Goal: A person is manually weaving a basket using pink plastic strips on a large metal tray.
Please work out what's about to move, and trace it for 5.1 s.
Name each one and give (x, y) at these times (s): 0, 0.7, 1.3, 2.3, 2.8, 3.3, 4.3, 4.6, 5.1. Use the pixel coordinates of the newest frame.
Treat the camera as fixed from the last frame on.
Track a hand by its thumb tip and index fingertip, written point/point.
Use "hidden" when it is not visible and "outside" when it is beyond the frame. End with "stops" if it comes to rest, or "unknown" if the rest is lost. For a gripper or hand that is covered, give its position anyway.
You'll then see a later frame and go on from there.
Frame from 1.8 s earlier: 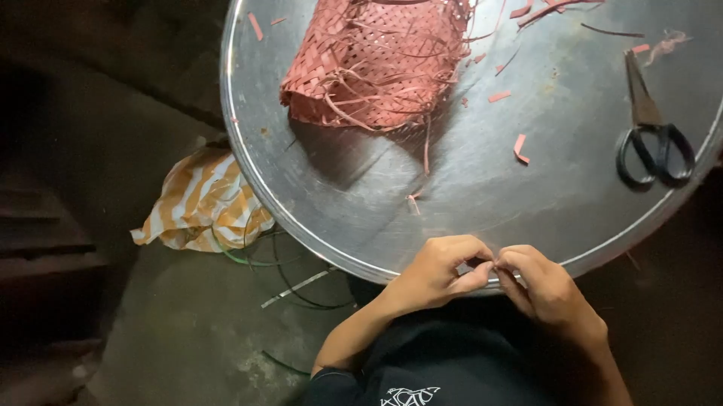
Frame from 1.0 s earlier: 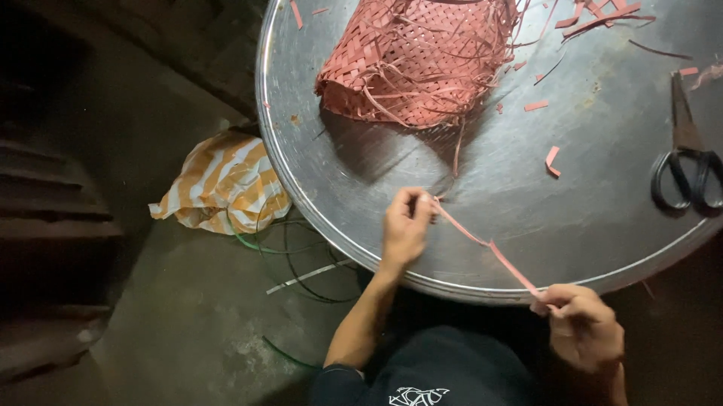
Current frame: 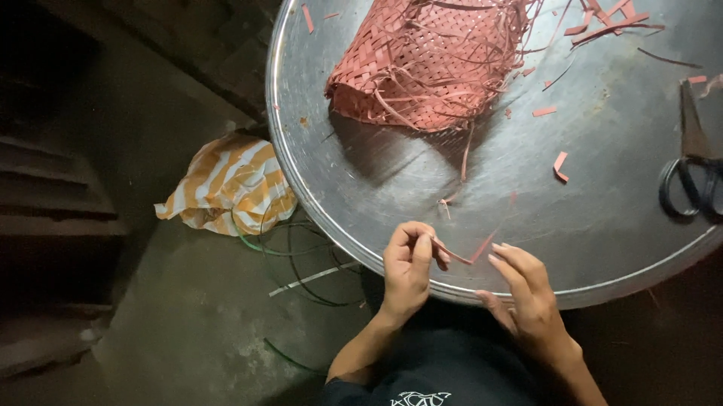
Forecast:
pink woven basket: (427, 62) (427, 62) (427, 62) (434, 55) (441, 62) (445, 64) (462, 118) (445, 132) (445, 132)
pink plastic strip: (452, 253) (418, 235) (474, 253) (544, 293) (554, 297) (552, 297) (547, 298) (547, 296) (546, 283)
pink plastic strip: (482, 247) (539, 204) (597, 161) stops
left hand: (427, 236)/(434, 240) (380, 218)/(385, 222) (463, 246)/(466, 249) (450, 63)/(455, 56) (417, 120)/(421, 109) (407, 124)/(416, 91) (410, 193)/(409, 191) (307, 174)/(298, 160) (394, 221)/(394, 211)
right hand: (479, 292)/(489, 261) (517, 285)/(516, 292) (483, 268)/(476, 250) (552, 303)/(544, 283) (553, 300)/(545, 276) (550, 301)/(547, 278) (547, 304)/(542, 277) (548, 300)/(542, 275) (553, 290)/(547, 262)

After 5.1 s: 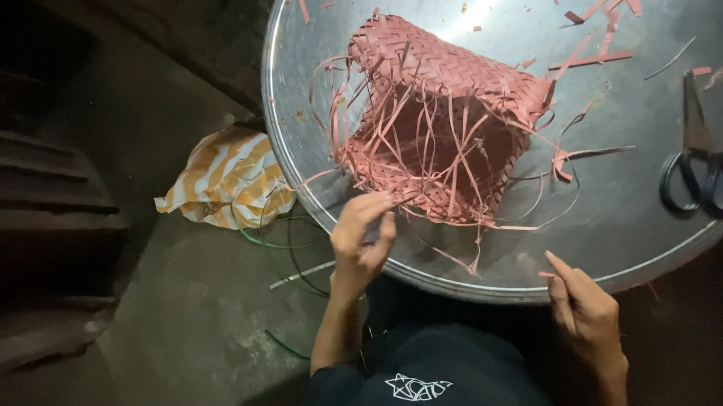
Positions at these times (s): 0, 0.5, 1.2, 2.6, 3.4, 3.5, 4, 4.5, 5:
pink plastic strip: (547, 275) (540, 274) (542, 279) (505, 210) (460, 196) (458, 193) (465, 202) (473, 211) (477, 211)
left hand: (391, 214)/(392, 204) (389, 222)/(390, 216) (509, 230)/(511, 193) (454, 211)/(430, 190) (451, 202)/(443, 186) (448, 200)/(445, 184) (452, 202)/(442, 202) (460, 218)/(457, 228) (478, 221)/(465, 228)
right hand: (554, 282)/(548, 254) (546, 281)/(537, 273) (549, 285)/(539, 279) (533, 220)/(521, 213) (473, 195)/(470, 197) (473, 189)/(470, 191) (473, 190)/(476, 187) (477, 225)/(468, 211) (487, 225)/(472, 217)

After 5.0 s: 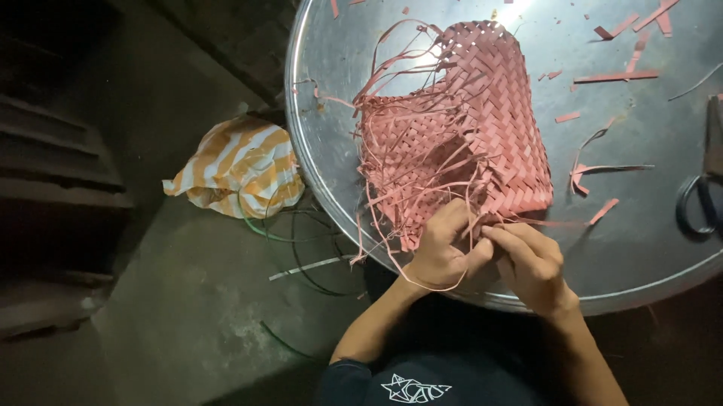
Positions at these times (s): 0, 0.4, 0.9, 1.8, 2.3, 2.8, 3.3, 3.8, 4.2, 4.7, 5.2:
pink plastic strip: (488, 224) (488, 225) (493, 221) (503, 213) (503, 210) hidden hidden hidden hidden hidden hidden
left hand: (488, 234)/(475, 240) (478, 230)/(464, 219) (486, 215)/(499, 192) (494, 216)/(500, 208) (493, 216)/(499, 212) (495, 214)/(499, 210) (502, 243)/(497, 238) (485, 227)/(490, 215) (487, 224)/(490, 218) (476, 222)/(473, 219) (444, 217)/(443, 213)
right hand: (496, 238)/(482, 230) (498, 232)/(495, 231) (492, 228)/(496, 229) (512, 216)/(511, 212) (505, 210)/(509, 205) (503, 214)/(504, 203) (505, 215)/(504, 210) (503, 217)/(498, 215) (500, 219)/(498, 220) (490, 217)/(476, 217) (466, 213)/(471, 219)

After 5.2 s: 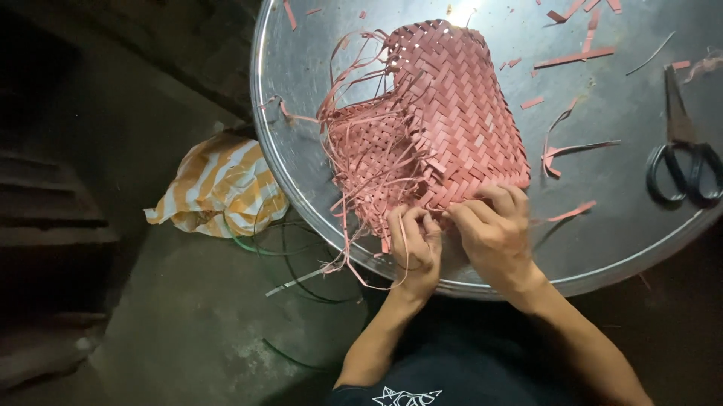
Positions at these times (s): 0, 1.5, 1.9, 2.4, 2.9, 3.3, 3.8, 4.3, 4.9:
pink woven basket: (427, 130) (428, 125) (427, 129) (427, 129) (430, 134) (418, 141) (452, 132) (472, 129) (451, 121)
pink plastic strip: hidden (439, 220) (487, 222) (577, 120) stops
left hand: (425, 214)/(424, 211) (418, 216)/(419, 198) (441, 293)/(444, 275) (313, 176)/(315, 166) (382, 164)/(376, 105) (402, 72)/(395, 75) (450, 46)/(452, 53) (481, 63)/(476, 93) (450, 72)/(447, 73)
right hand: (446, 207)/(452, 213) (444, 228)/(448, 223) (522, 245)/(534, 227) (565, 254)/(568, 249) (595, 271)/(598, 264) (608, 272)/(612, 265) (606, 270)/(612, 261) (592, 269)/(601, 259) (586, 270)/(595, 261)

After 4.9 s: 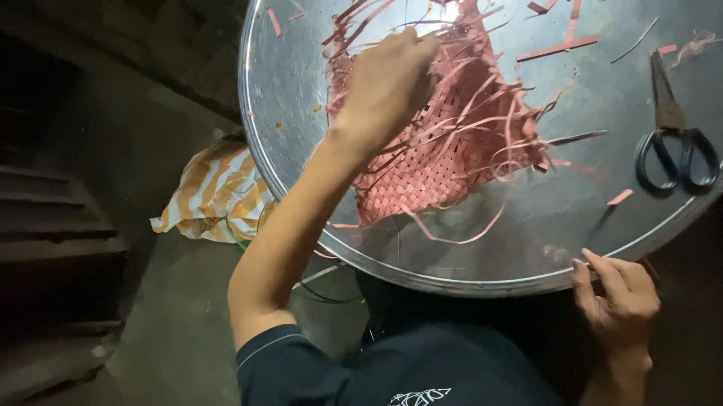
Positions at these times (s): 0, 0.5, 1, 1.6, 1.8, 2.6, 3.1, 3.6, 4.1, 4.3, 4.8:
pink woven basket: (435, 118) (381, 120) (368, 124) (396, 118) (411, 116) (418, 116) stops
pink plastic strip: (558, 48) (558, 48) (558, 48) (558, 48) (558, 48) (558, 48) (556, 56) (577, 141) (516, 265) (535, 245) (534, 250)
left hand: (429, 70)/(425, 71) (328, 132)/(333, 87) (262, 175)/(251, 154) (334, 202)/(336, 188) (371, 213)/(367, 194) (344, 242)/(346, 234) (313, 259)/(317, 253) (403, 249)/(410, 229) (512, 263)/(514, 253) (527, 258)/(534, 249) (524, 260)/(528, 253)
right hand: (579, 263)/(588, 253) (572, 262)/(580, 249) (573, 259)/(577, 250) (561, 254)/(564, 247) (556, 257)/(557, 246) (614, 71)/(617, 65) (577, 64)/(589, 61) (582, 163)/(579, 170) (514, 281)/(518, 277) (532, 261)/(537, 244) (527, 262)/(534, 253)

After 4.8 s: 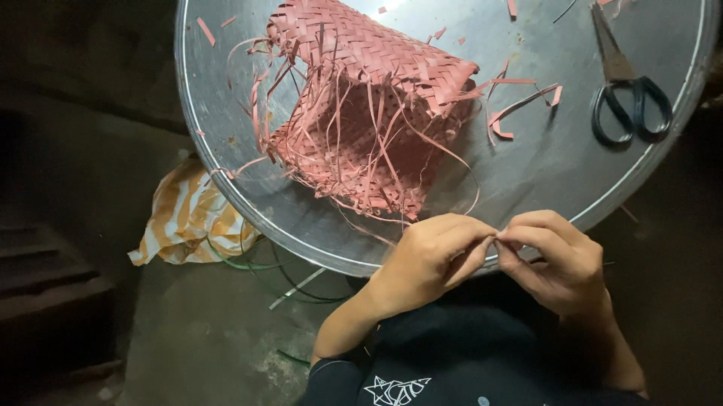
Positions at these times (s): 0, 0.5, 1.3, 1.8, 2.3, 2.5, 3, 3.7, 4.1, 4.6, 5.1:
pink woven basket: (369, 107) (369, 107) (369, 107) (369, 107) (369, 107) (369, 107) (369, 107) (380, 115) (378, 115) (378, 113) (378, 123)
pink plastic strip: (498, 236) (492, 249) (466, 250) (359, 234) (430, 277) (419, 279) (428, 242) (441, 209) (443, 240) (439, 226) (437, 195)
pink plastic strip: hidden hidden (496, 301) (497, 227) (497, 166) stops
left hand: (491, 247)/(494, 238) (492, 254)/(493, 248) (455, 224)/(459, 225) (323, 226)/(333, 227) (415, 273)/(425, 273) (405, 276)/(413, 270) (395, 226)/(387, 213) (421, 213)/(403, 198) (374, 209)/(369, 199) (375, 201)/(373, 199) (386, 206)/(380, 199)
right hand: (497, 244)/(502, 235) (495, 250)/(503, 246) (505, 317)/(506, 312) (639, 265)/(635, 263) (459, 283)/(454, 264) (450, 281)/(442, 272) (457, 250)/(449, 240) (456, 213)/(458, 218) (470, 245)/(464, 236) (468, 230)/(460, 223) (448, 202)/(444, 194)

